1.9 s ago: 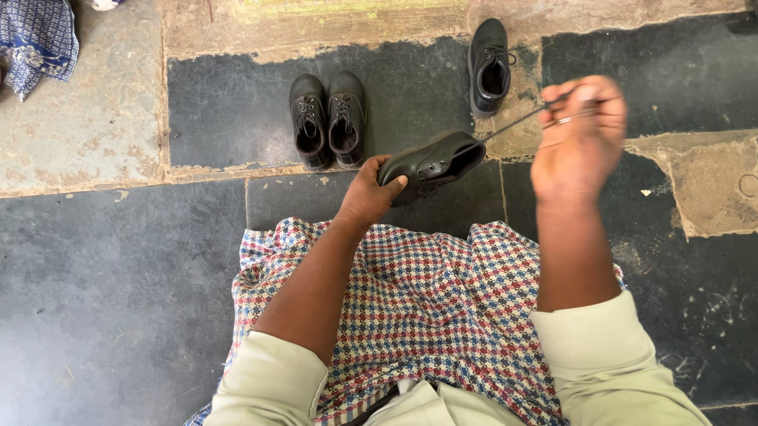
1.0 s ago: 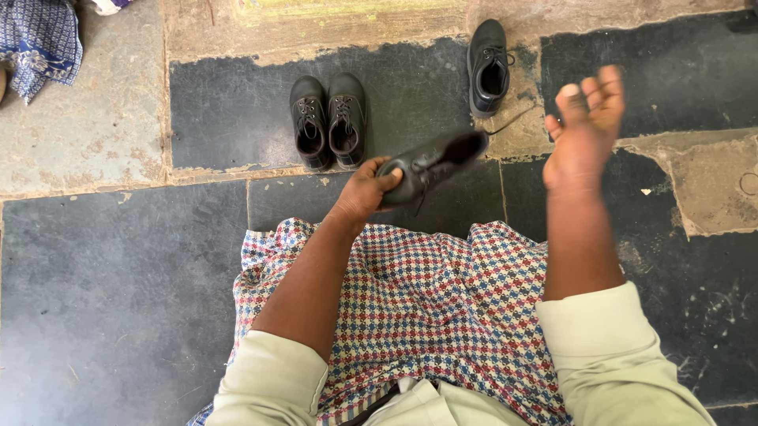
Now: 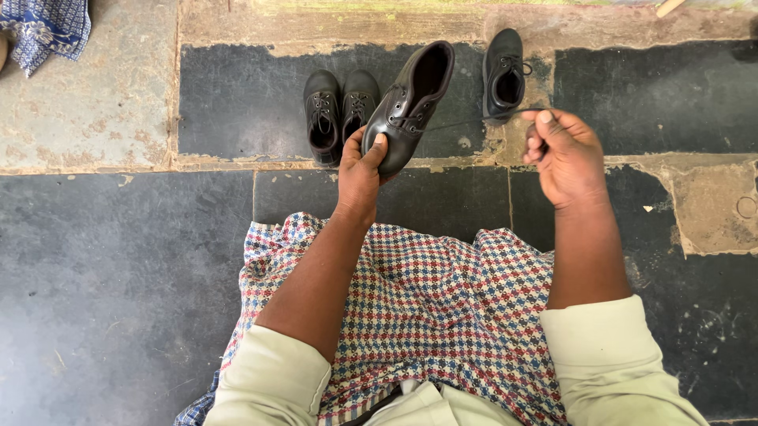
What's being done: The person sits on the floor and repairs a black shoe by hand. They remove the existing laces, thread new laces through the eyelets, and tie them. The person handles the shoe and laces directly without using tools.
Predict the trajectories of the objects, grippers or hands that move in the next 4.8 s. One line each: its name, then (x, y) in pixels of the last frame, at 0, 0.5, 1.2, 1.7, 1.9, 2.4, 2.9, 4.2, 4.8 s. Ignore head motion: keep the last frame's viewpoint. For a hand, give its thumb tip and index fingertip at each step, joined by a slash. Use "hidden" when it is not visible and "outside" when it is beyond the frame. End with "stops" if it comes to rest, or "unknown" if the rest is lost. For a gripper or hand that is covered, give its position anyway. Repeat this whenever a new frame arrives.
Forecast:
black leather shoe: (407, 108) (413, 115) (428, 127) (433, 130) (438, 133) (439, 134) (447, 134) stops
black shoelace: (474, 120) (498, 132) (479, 163) (461, 169) (459, 169) (451, 145) (455, 147) stops
left hand: (381, 135)/(376, 128) (388, 140)/(382, 134) (403, 148)/(391, 139) (407, 150)/(396, 141) (413, 154)/(401, 142) (419, 154)/(404, 142) (421, 156)/(412, 143) stops
right hand: (543, 116)/(531, 118) (583, 115)/(574, 117) (522, 126)/(516, 126) (491, 136)/(491, 129) (470, 143)/(471, 140) (461, 149)/(461, 143) (469, 144)/(472, 140) (467, 139)/(473, 138) (463, 138)/(464, 133)

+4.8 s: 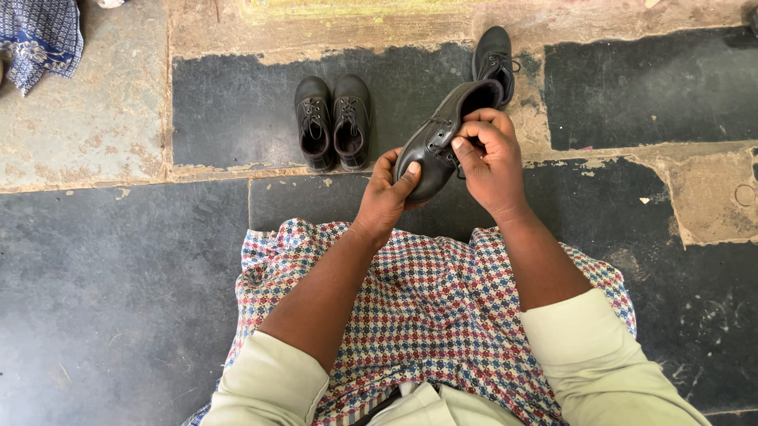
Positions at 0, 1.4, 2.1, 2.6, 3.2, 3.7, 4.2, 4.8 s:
black leather shoe: (442, 138) (433, 145) (432, 143) (427, 151) (418, 150) (419, 152) (429, 166) (425, 167)
black shoelace: (450, 154) (443, 153) (441, 144) (437, 147) (468, 140) (475, 160) (445, 160) (444, 164)
left hand: (416, 161)/(408, 152) (428, 176)/(399, 157) (422, 171)/(396, 156) (416, 173)/(392, 160) (401, 170)/(384, 160) (404, 170)/(387, 159) (410, 173)/(395, 160) (405, 169)/(395, 157)
right hand: (455, 142)/(456, 137) (450, 141)/(445, 142) (448, 139)/(459, 130) (452, 145)/(453, 144) (529, 139)/(518, 126) (501, 128)/(503, 111) (462, 159)/(461, 152) (456, 162)/(458, 155)

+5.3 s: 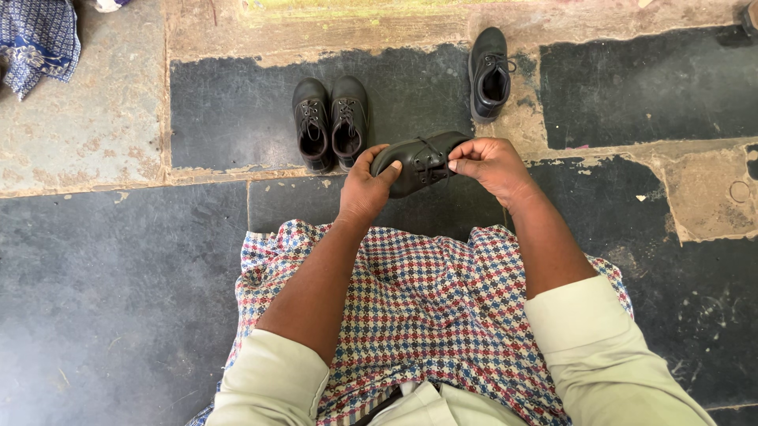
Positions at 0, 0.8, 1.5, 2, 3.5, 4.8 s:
left hand: (399, 165)/(387, 150) (394, 150)/(389, 145) (386, 144)/(386, 143) (389, 144)/(388, 143) (392, 145)/(390, 144) (397, 147)/(395, 138)

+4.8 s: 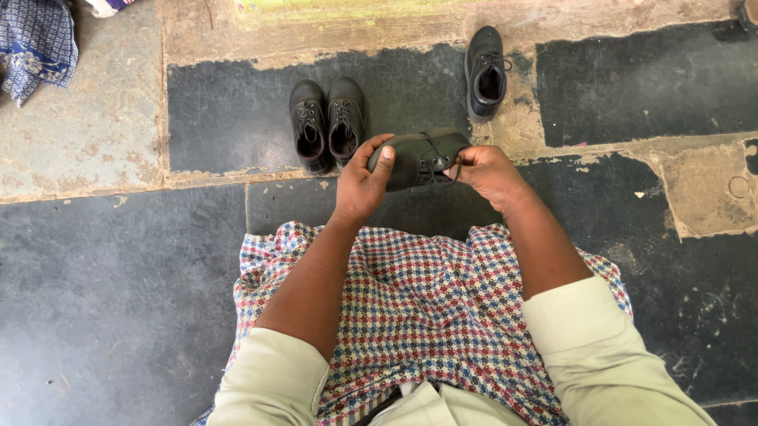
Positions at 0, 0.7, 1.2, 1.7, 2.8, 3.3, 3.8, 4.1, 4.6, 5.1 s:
black leather shoe: (419, 159) (411, 154) (427, 144) (417, 148) (421, 148) (410, 157) (416, 170) (429, 202) (429, 180) (429, 180)
black shoelace: (443, 169) (442, 170) (445, 172) (443, 172) (437, 161) (425, 152) (486, 137) (429, 186) (423, 187) (441, 163)
left hand: (392, 148)/(391, 139) (390, 148)/(390, 136) (388, 152)/(390, 133) (383, 147)/(387, 132) (375, 142)/(384, 136) (365, 145)/(383, 154) (393, 177)/(392, 183) (404, 220)/(384, 206) (415, 200)/(405, 195) (418, 177)/(406, 194)
right hand: (444, 168)/(446, 168) (449, 172)/(446, 169) (451, 172)/(449, 172) (454, 174)/(449, 170) (434, 191)/(441, 169) (436, 159)/(440, 150) (536, 109)/(534, 112) (456, 133)/(454, 136) (440, 152)/(434, 153) (476, 126)/(471, 128)

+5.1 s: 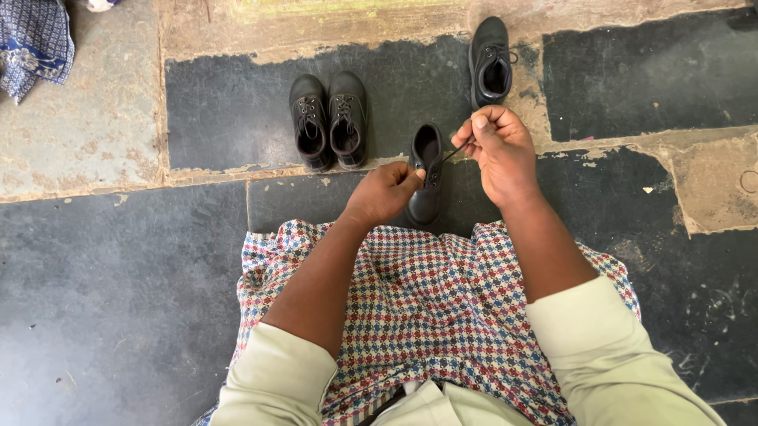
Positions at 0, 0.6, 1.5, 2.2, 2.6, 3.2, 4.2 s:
black shoelace: (444, 160) (442, 170) (445, 173) (438, 182) (439, 181) (407, 185) (386, 185)
left hand: (421, 173)/(408, 191) (424, 176)/(411, 154) (432, 200)/(420, 176) (434, 203)/(432, 162) (433, 201)/(431, 163) (369, 202)/(350, 191) (431, 196)/(428, 191)
right hand: (480, 121)/(476, 123) (464, 129)/(463, 133) (464, 157)/(464, 153) (440, 180)/(443, 183) (444, 175)/(443, 181) (459, 179)/(466, 183) (435, 173)/(439, 152)

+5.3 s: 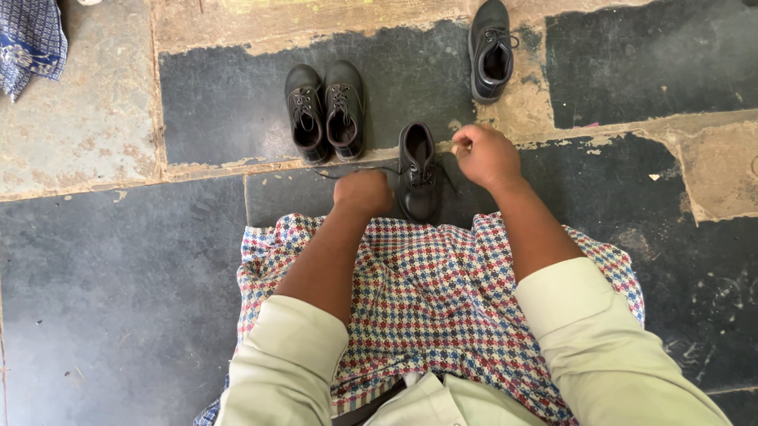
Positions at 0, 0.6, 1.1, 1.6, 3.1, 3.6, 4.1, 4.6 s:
black shoelace: (397, 172) (397, 172) (397, 172) (397, 172) (426, 172) (422, 173) (433, 169) (429, 168)
left hand: (391, 190)/(382, 183) (363, 216)/(344, 204) (314, 214)/(296, 203) (367, 208)/(357, 190) (413, 165)/(403, 172) (417, 157)/(421, 159) (434, 174)/(430, 170) (429, 171)/(426, 168)
right hand: (453, 151)/(457, 140) (457, 203)/(457, 190) (460, 198)/(463, 185) (448, 186)/(447, 173) (442, 157)/(442, 165) (434, 188)/(436, 184) (436, 150)/(432, 154) (432, 155)/(427, 161)

